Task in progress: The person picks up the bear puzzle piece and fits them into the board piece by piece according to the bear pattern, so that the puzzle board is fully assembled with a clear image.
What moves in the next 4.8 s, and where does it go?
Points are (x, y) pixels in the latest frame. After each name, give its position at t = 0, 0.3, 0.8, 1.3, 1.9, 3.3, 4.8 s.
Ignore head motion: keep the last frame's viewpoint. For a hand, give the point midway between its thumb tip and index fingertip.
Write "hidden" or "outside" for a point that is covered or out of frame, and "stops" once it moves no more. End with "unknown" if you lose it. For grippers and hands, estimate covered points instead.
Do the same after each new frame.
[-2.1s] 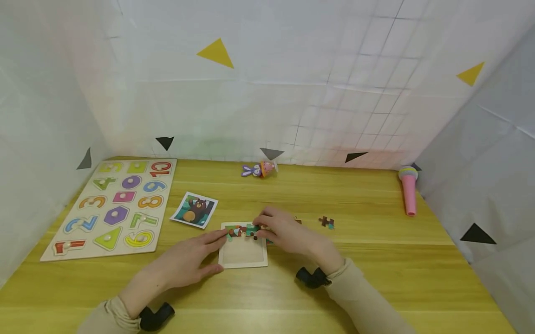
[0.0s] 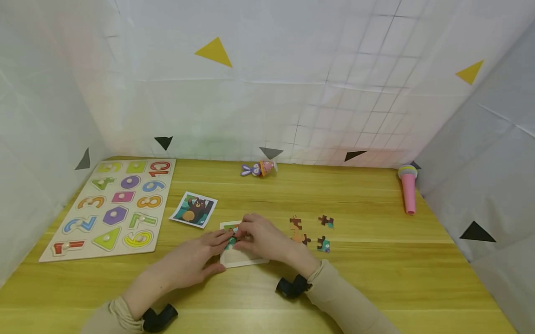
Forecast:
right hand: (241, 245) (248, 240) (276, 220) (306, 220) (303, 225) (304, 225) (303, 220)

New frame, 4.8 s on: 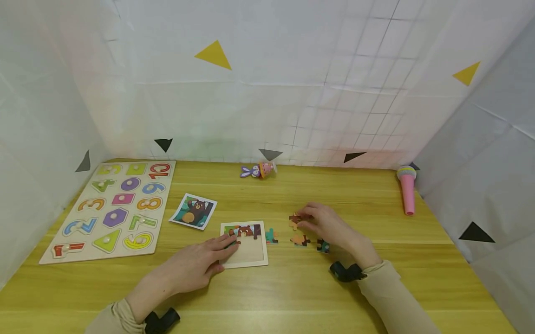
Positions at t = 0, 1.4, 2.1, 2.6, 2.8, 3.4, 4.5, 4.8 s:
brown and orange bear chest jigsaw piece: (295, 222) (247, 234) (243, 242) stops
right hand: (303, 221) (256, 233) (249, 243) stops

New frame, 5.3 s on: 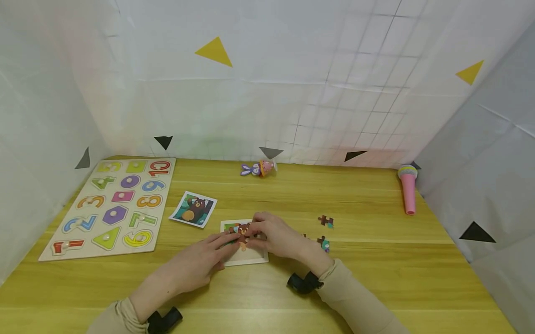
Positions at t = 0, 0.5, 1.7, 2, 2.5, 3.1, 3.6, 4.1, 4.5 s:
dark brown and teal jigsaw piece: (326, 222) (326, 222) (326, 222) (326, 222) (326, 222) (326, 221) (326, 220) (324, 218) (305, 218)
right hand: (252, 243) (252, 242) (287, 227) (311, 222) (335, 219) (334, 223) (335, 222) (333, 220) (315, 221)

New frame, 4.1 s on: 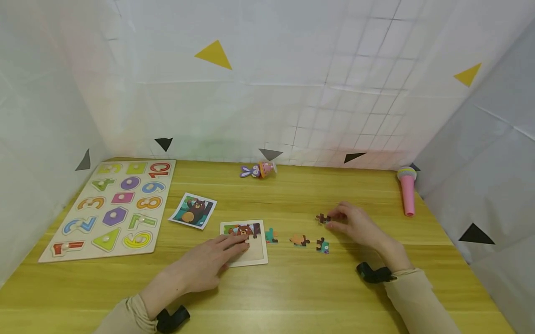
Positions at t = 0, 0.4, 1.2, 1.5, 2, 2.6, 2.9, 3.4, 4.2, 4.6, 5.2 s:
dark brown and teal jigsaw piece: (324, 219) (305, 219) (260, 233) (257, 236) (255, 238) (255, 239) (255, 239) (256, 239) stops
left hand: (242, 255) (242, 256) (242, 256) (242, 256) (241, 254) (244, 254) (245, 254) (253, 253) (251, 253) (234, 254) (234, 251)
right hand: (333, 221) (314, 222) (267, 237) (264, 240) (263, 242) (262, 244) (263, 244) (265, 243) (264, 242) (265, 242) (280, 240)

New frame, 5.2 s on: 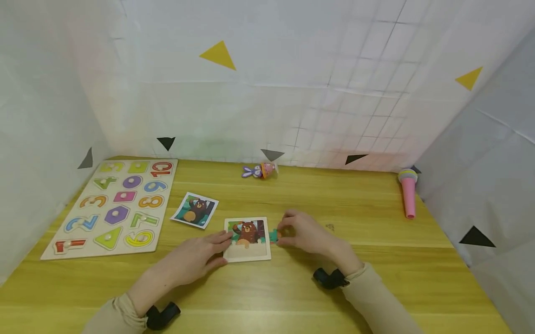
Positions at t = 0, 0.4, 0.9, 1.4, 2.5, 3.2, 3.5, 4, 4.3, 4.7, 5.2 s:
teal corner jigsaw piece: (275, 237) (279, 237) (279, 238) (279, 236) (238, 243) stops
right hand: (282, 240) (287, 243) (287, 243) (287, 241) (249, 248) (246, 250) (247, 251) (247, 251) (247, 249) stops

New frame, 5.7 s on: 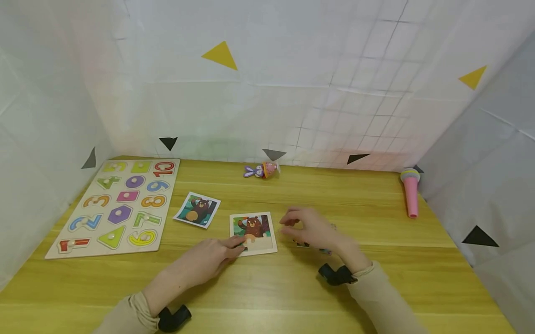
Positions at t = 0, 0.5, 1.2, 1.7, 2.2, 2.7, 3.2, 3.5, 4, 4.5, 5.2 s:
orange bear belly jigsaw piece: (302, 244) (302, 244) (302, 241) (303, 240) (302, 240) (302, 240) (302, 240) (301, 240) (292, 236) (264, 239) (253, 243)
right hand: (285, 229) (311, 235) (312, 243) (311, 243) (311, 243) (310, 243) (311, 244) (310, 245) (301, 240) (275, 243) (263, 245)

